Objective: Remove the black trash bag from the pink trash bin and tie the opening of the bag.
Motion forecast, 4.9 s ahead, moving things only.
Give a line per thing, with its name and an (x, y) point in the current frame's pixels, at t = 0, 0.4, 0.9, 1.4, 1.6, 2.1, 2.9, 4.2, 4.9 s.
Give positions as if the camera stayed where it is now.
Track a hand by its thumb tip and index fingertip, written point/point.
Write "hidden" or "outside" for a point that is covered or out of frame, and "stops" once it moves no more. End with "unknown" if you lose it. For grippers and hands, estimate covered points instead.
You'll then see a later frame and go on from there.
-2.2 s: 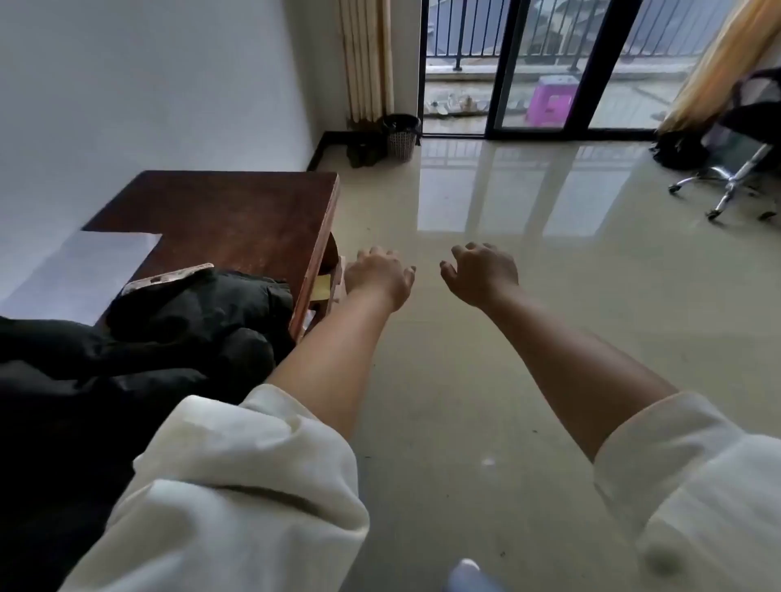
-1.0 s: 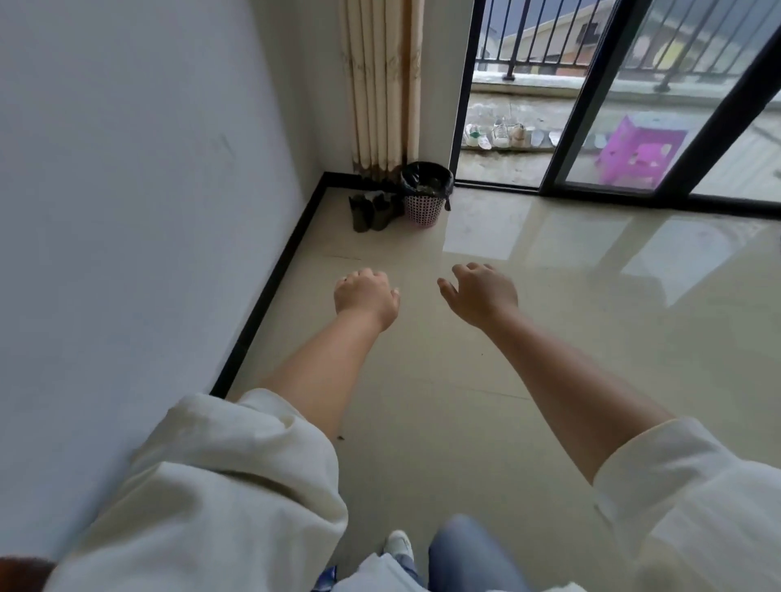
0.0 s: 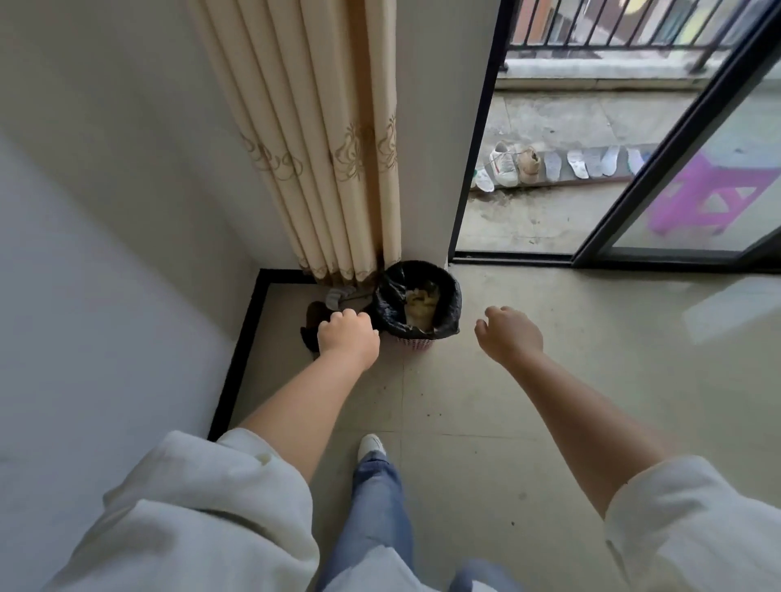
left hand: (373, 323)/(358, 317) (386, 314)/(378, 313) (412, 324)/(404, 328) (396, 314)/(392, 313) (383, 310)/(377, 309) (376, 296)/(376, 295) (385, 293)/(377, 299) (383, 266)/(386, 261) (362, 250)/(369, 254)
right hand: (486, 317)/(490, 319) (454, 316)/(460, 318) (431, 333)/(428, 330) (429, 312)/(431, 311) (428, 322)/(431, 311) (465, 305)/(465, 308) (463, 312)/(465, 315) (472, 260)/(471, 256) (463, 233)/(459, 233)

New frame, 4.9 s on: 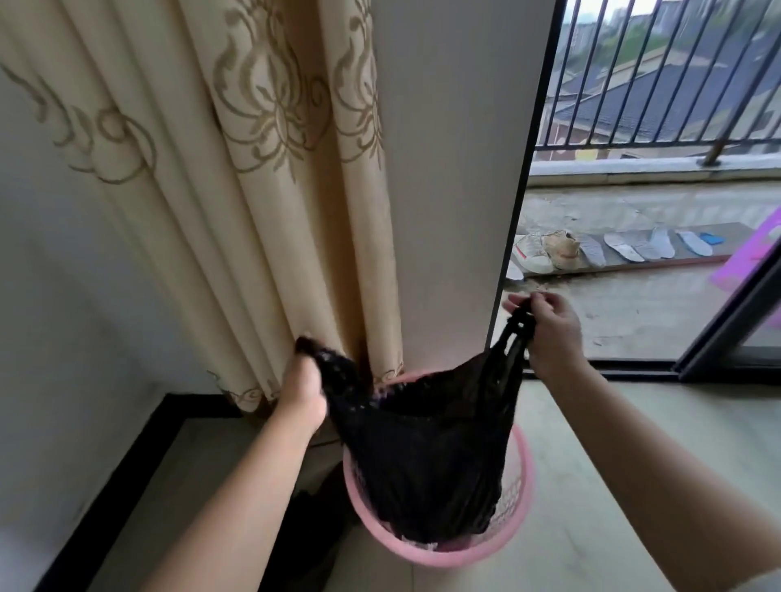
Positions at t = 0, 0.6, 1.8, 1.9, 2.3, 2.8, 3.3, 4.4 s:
black trash bag with food scraps: (427, 452) (427, 462) (595, 406) (700, 448) outside outside outside outside
left hand: (313, 342)/(324, 350) (337, 409)/(340, 399) (643, 206)/(682, 178) (742, 198)/(777, 190) outside outside outside outside
right hand: (535, 298)/(531, 296) (497, 413)/(493, 405) outside outside outside outside outside outside

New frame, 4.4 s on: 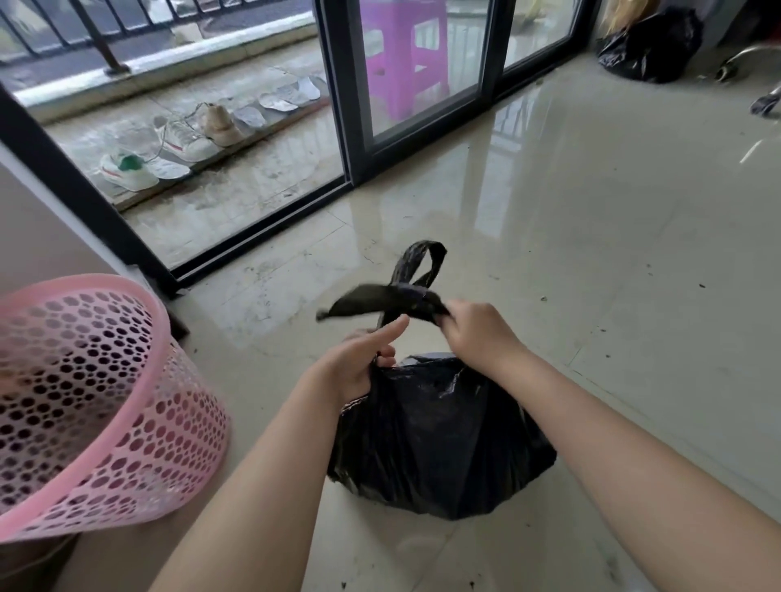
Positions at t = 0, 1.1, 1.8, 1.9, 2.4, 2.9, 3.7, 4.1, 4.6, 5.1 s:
black trash bag with food scraps: (439, 433) (451, 430) (460, 431) (455, 431) (449, 453) (451, 446) (440, 420) (451, 424) (439, 451) (442, 436)
left hand: (406, 318)/(400, 334) (391, 316)/(399, 304) (362, 285)/(378, 311) (338, 295)/(351, 322) (344, 365)/(340, 403) (366, 396)/(345, 400) (363, 368)/(360, 362) (398, 324)/(413, 329) (465, 402)/(411, 360) (425, 344)/(422, 366)
right hand: (435, 305)/(441, 315) (448, 345)/(428, 340) (506, 237)/(507, 270) (513, 249)/(520, 280) (573, 336)/(586, 350) (517, 361)/(522, 369) (494, 296)/(493, 317) (485, 311)/(481, 338) (509, 339)/(509, 347) (511, 349)/(506, 310)

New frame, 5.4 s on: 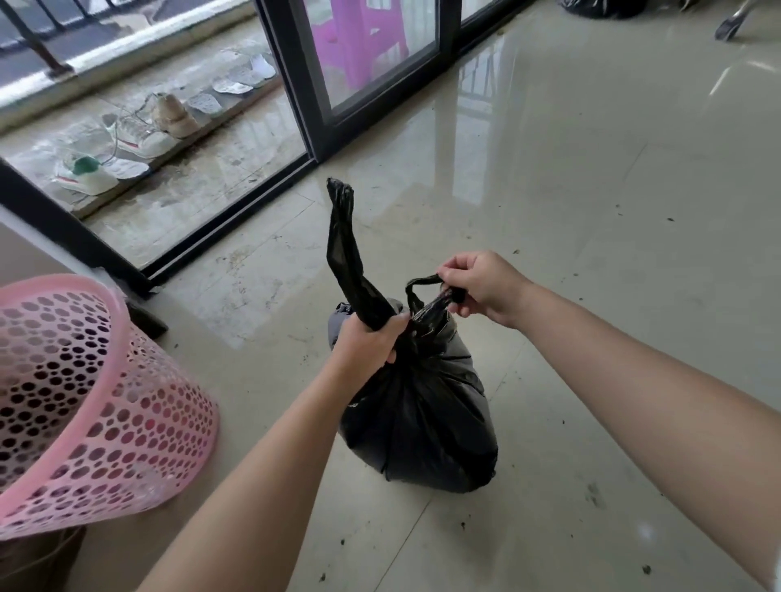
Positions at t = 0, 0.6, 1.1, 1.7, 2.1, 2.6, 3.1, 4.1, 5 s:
black trash bag with food scraps: (417, 400) (415, 390) (421, 393) (428, 426) (433, 409) (421, 443) (429, 448) (441, 454) outside
left hand: (400, 312)/(402, 334) (371, 329)/(380, 323) (408, 358)/(389, 350) (363, 336)/(369, 322) (374, 336)/(382, 313) (403, 360)/(396, 356) (387, 310)/(400, 328) (357, 335)/(363, 339) outside
right hand: (436, 276)/(438, 282) (434, 320)/(438, 321) (455, 320)/(429, 300) (417, 350)/(428, 358) (433, 343)/(443, 351) (432, 391)/(457, 398) (435, 357)/(435, 366) (485, 397)/(481, 396) outside

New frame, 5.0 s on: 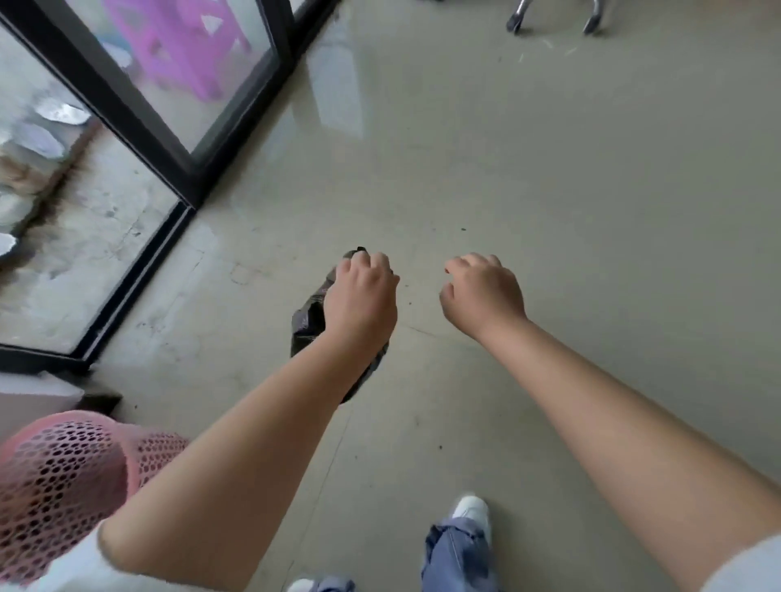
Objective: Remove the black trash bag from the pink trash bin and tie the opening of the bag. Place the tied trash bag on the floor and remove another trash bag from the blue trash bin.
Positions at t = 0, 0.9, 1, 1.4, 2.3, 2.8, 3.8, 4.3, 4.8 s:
black trash bag with food scraps: (317, 323) outside outside outside outside outside outside stops

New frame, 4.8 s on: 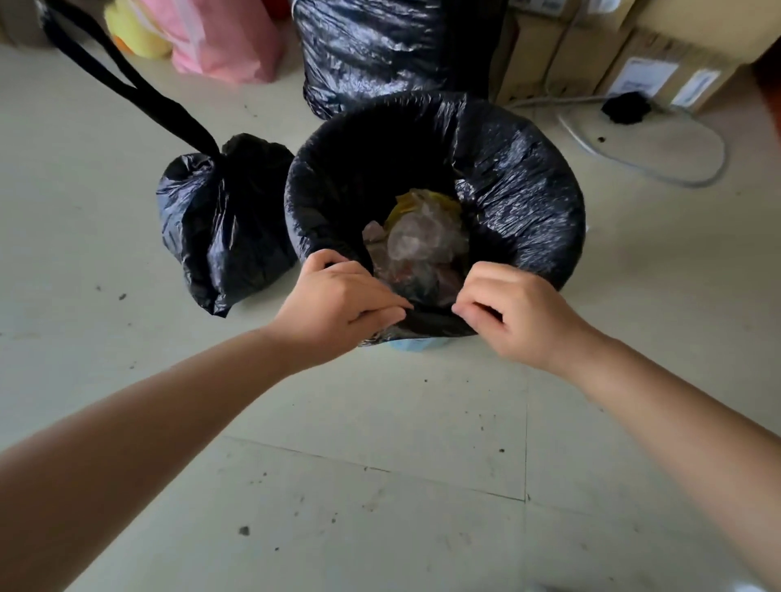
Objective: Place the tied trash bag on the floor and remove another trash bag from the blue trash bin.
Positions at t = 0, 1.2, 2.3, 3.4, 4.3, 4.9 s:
black trash bag with plastic waste: (434, 214) (439, 199) (430, 212) outside (32, 448) (57, 453)
left hand: (406, 299)/(405, 308) (329, 202)/(324, 203) (256, 8)/(258, 12) unknown
right hand: (447, 300)/(461, 318) (589, 267)/(597, 252) outside/(574, 33) unknown

